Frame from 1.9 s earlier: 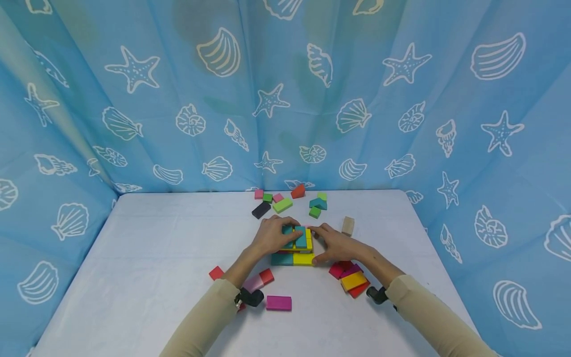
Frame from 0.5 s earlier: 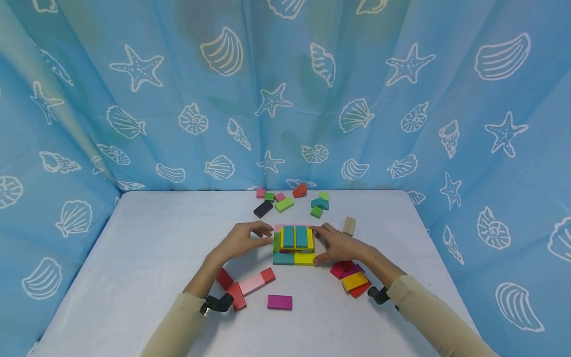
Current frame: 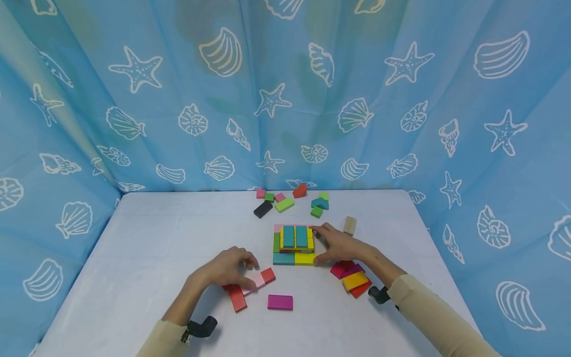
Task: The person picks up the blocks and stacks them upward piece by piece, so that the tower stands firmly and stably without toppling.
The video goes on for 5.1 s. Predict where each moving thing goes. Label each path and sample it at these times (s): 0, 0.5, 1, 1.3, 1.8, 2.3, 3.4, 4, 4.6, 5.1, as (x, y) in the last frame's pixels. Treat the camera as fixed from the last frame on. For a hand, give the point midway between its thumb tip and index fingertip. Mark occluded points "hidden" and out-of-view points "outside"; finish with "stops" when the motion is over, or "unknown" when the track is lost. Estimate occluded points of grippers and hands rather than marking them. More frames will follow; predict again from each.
light pink rectangular block: (255, 283) (255, 285) (255, 289) (259, 281) (293, 229) stops
magenta rectangular block: (280, 302) (280, 302) (280, 302) (280, 302) (280, 302) (280, 302) (280, 302) (280, 302) (282, 305) (292, 275)
left hand: (263, 273) (262, 281) (263, 285) (268, 274) (298, 224) (302, 223) (300, 223) (288, 270) (286, 300) (297, 270)

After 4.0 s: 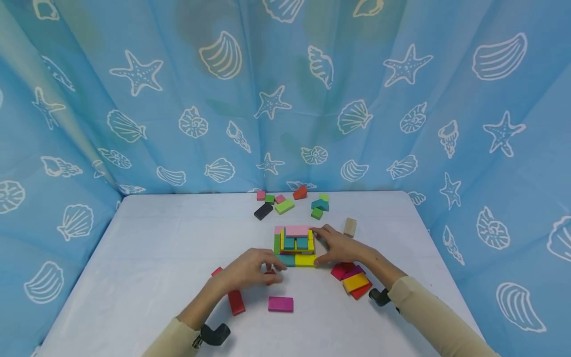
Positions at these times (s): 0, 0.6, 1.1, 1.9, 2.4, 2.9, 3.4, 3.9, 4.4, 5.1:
magenta rectangular block: (281, 304) (283, 307) (293, 277) (296, 241) stops
red rectangular block: (236, 301) (236, 301) (236, 301) (236, 301) (236, 301) (236, 301) (236, 301) (236, 301) (242, 288) (284, 231)
left hand: (289, 271) (286, 302) (298, 271) (293, 234) (292, 230) (294, 229) (268, 246) (244, 285) (244, 280) (285, 226)

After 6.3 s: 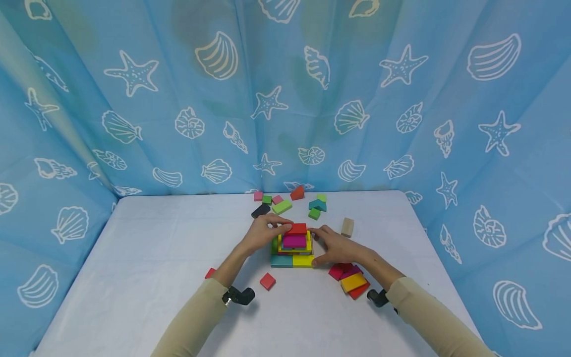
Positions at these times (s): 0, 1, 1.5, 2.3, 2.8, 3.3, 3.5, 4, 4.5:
red rectangular block: (211, 274) (220, 278) (220, 276) (290, 240) (299, 242) (299, 237) stops
left hand: (296, 223) (233, 266) (228, 271) (294, 236) (300, 237) (299, 233) (299, 231) stops

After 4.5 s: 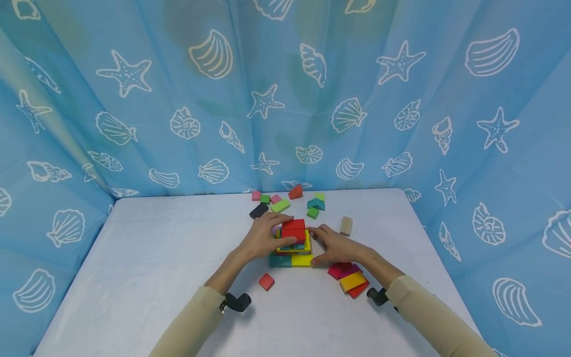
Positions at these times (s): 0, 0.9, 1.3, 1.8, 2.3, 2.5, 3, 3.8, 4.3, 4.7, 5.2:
black rectangular block: (259, 210) (259, 210) (259, 210) (259, 210) (259, 210) (258, 210) (263, 212) (293, 223) stops
left hand: (299, 227) (298, 231) (298, 231) (297, 231) (279, 208) (264, 208) (266, 210) (292, 218) (293, 218) (290, 215) (279, 206)

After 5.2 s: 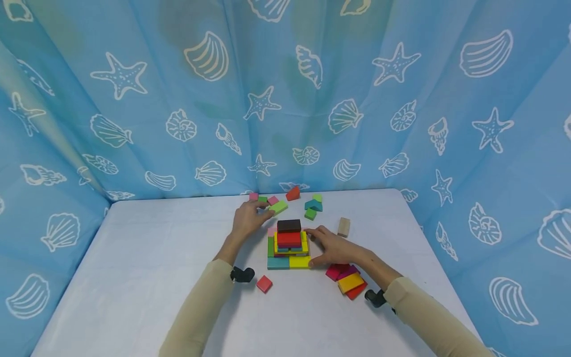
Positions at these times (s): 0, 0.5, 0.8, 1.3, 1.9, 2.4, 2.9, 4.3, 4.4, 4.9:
lime green rectangular block: (278, 207) (277, 209) (271, 209) (275, 219) (284, 237) (290, 236) stops
left hand: (277, 208) (276, 211) (270, 207) (270, 215) (280, 231) (283, 228) (281, 226) (282, 230) stops

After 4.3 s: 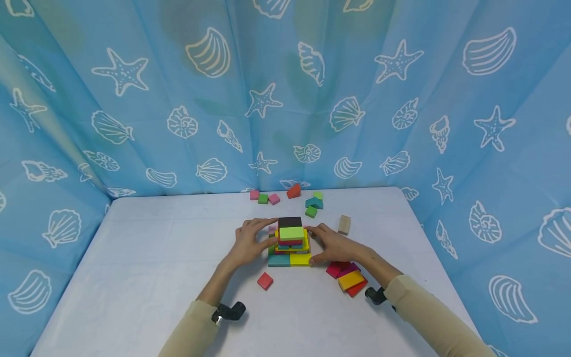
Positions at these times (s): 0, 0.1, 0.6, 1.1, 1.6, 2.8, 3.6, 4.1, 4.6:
plain wooden block: (344, 224) (344, 224) (344, 224) (344, 224) (344, 224) (345, 224) (316, 215) (297, 217) (293, 220)
left hand: (283, 228) (282, 226) (282, 229) (283, 229) (276, 238) stops
right hand: (310, 243) (310, 243) (310, 242) (310, 242) (310, 242) (343, 220) (324, 207) (306, 212) (301, 215)

